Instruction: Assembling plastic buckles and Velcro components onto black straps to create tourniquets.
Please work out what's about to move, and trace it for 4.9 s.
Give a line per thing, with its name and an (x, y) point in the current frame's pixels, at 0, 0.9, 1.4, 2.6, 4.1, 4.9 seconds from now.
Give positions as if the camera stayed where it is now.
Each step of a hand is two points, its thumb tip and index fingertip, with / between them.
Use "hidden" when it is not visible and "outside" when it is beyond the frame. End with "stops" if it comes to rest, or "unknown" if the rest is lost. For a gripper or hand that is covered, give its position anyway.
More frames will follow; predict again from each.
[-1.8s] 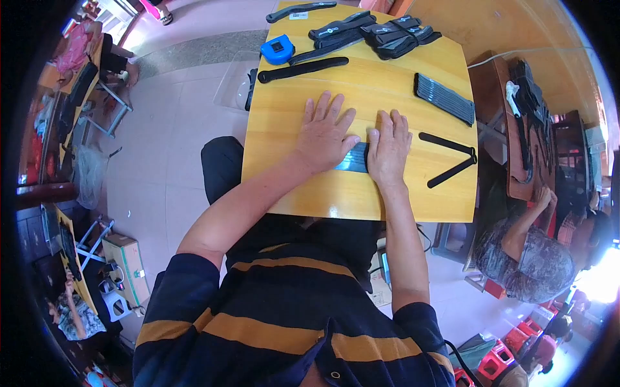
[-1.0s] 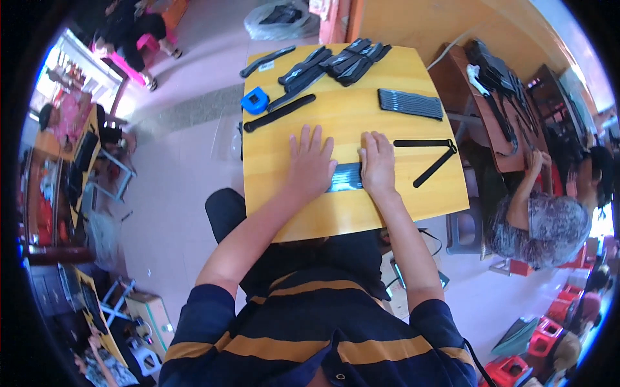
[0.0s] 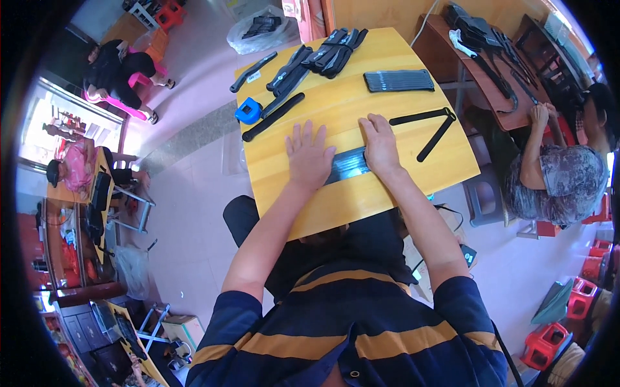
black Velcro strap: (419, 116) (419, 116) (419, 116) (421, 123) (410, 122) (310, 115)
black Velcro strap: (437, 138) (433, 141) (432, 153) (434, 159) (429, 163) (459, 188)
left hand: (333, 151)/(323, 128) (301, 170)/(297, 154) (398, 149)/(401, 127) (411, 148)/(410, 123) (414, 128)/(416, 102) (369, 95)/(368, 92)
right hand: (370, 136)/(364, 120) (439, 132)/(440, 123) (435, 148)/(438, 138) (444, 137)/(453, 132) (443, 129)/(449, 128) (453, 136)/(449, 144)

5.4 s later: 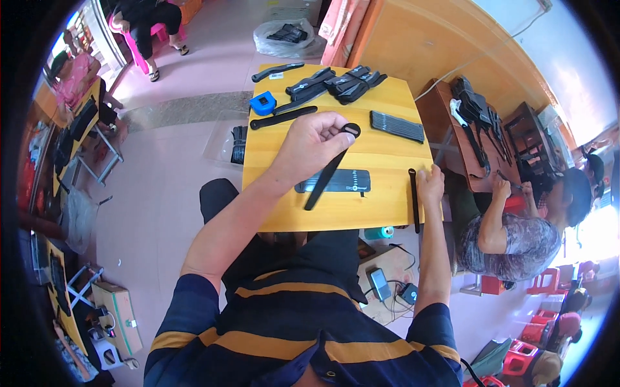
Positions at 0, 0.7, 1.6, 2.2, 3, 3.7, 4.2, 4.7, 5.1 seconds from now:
black Velcro strap: (329, 168) (354, 193) (321, 222) (330, 202) stops
left hand: (352, 139)/(351, 140) (332, 192)/(344, 177) (289, 216)/(282, 216) (292, 198)/(292, 202) (290, 199)/(288, 202) stops
right hand: (421, 170)/(428, 168) (359, 189)/(351, 192) (355, 228)/(352, 232) (369, 202)/(366, 198) (372, 197)/(371, 195) (370, 198)/(370, 195) stops

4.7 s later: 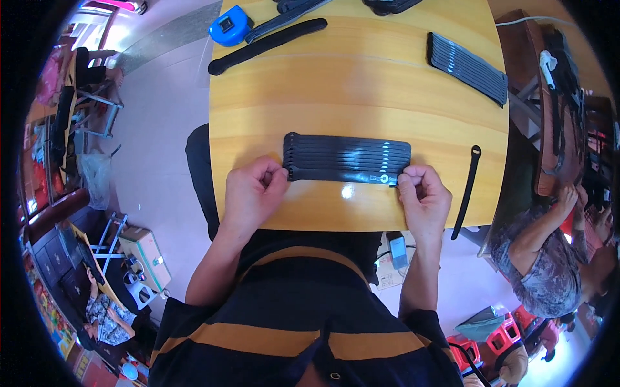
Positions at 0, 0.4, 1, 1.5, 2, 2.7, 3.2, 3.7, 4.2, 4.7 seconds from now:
left hand: (282, 172)/(279, 178) (282, 171)/(278, 178) (284, 170)/(280, 178) (287, 166)/(280, 173) (287, 163)/(281, 163) (318, 123)/(328, 90) (332, 122)/(335, 87) (370, 122)/(355, 82) (322, 112)/(302, 76) (320, 114)/(304, 77)
right hand: (402, 176)/(405, 174) (401, 176)/(405, 175) (403, 175)/(407, 176) (403, 170)/(408, 174) (419, 172)/(428, 164) (351, 122)/(380, 93) (371, 122)/(408, 98) (385, 121)/(409, 95) (387, 113)/(412, 90) (325, 99)/(344, 66)

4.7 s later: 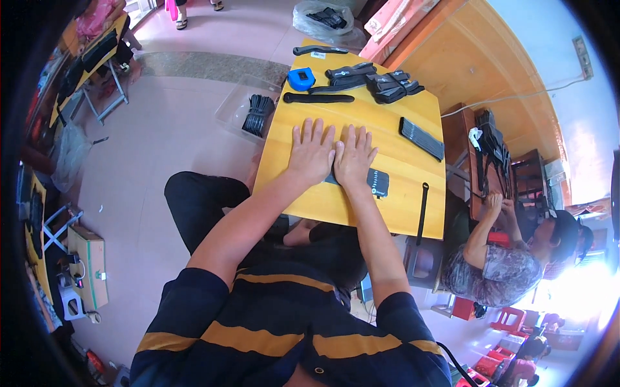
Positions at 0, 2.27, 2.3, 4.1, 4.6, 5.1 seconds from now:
black Velcro strap: (422, 214) (337, 211) (337, 212) (341, 199) stops
left hand: (334, 151)/(330, 126) (319, 202)/(315, 197) (318, 202)/(313, 198) (309, 181)/(302, 184) stops
right hand: (338, 144)/(353, 127) (357, 227)/(364, 223) (359, 227)/(365, 223) (383, 200)/(383, 199) stops

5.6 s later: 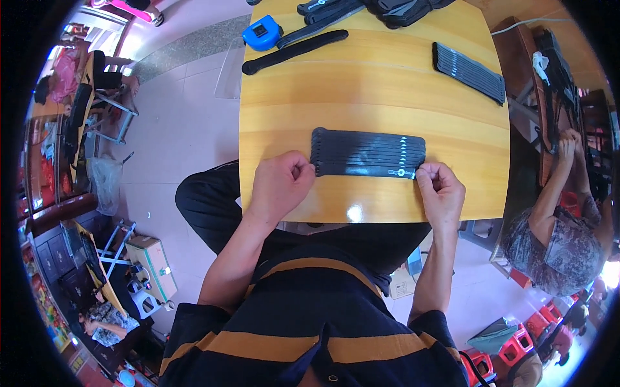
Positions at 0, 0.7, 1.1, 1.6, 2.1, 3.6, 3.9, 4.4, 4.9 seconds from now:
right hand: (420, 170)/(422, 170) (419, 171)/(421, 172) (420, 170)/(422, 171) (419, 170)/(422, 172) (421, 168)/(427, 174) (388, 125)/(420, 97) (403, 124)/(427, 100) (411, 124)/(427, 100) (428, 124)/(446, 105)

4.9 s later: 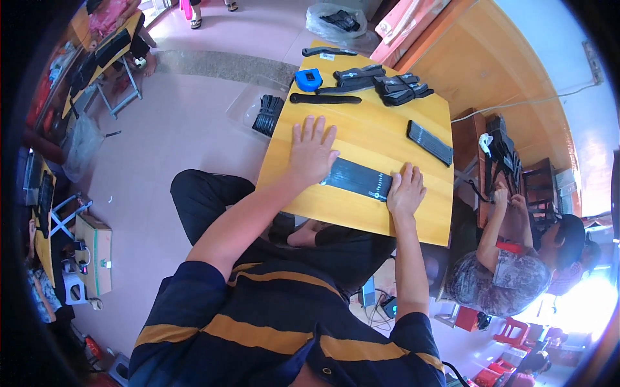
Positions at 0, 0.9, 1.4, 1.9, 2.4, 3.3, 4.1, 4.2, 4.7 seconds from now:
sheet of overlapping black straps: (353, 177) (357, 177) (358, 177) (357, 176) (362, 179) (368, 176) (403, 167) (406, 171) (460, 182)
left hand: (336, 153)/(333, 127) (332, 167)/(321, 170) (334, 172)/(324, 173) (335, 164)/(321, 165) (346, 176)/(338, 172) (347, 180)/(349, 164) (367, 199)/(367, 192) (367, 201)/(372, 195) (366, 202)/(383, 192)
right hand: (395, 174)/(410, 164) (354, 178)/(365, 160) (353, 179)/(361, 163) (353, 179)/(362, 163) (354, 179)/(363, 162) (368, 195)/(380, 184) (391, 173)/(390, 170) (395, 175)/(393, 172) (462, 181)/(464, 175)

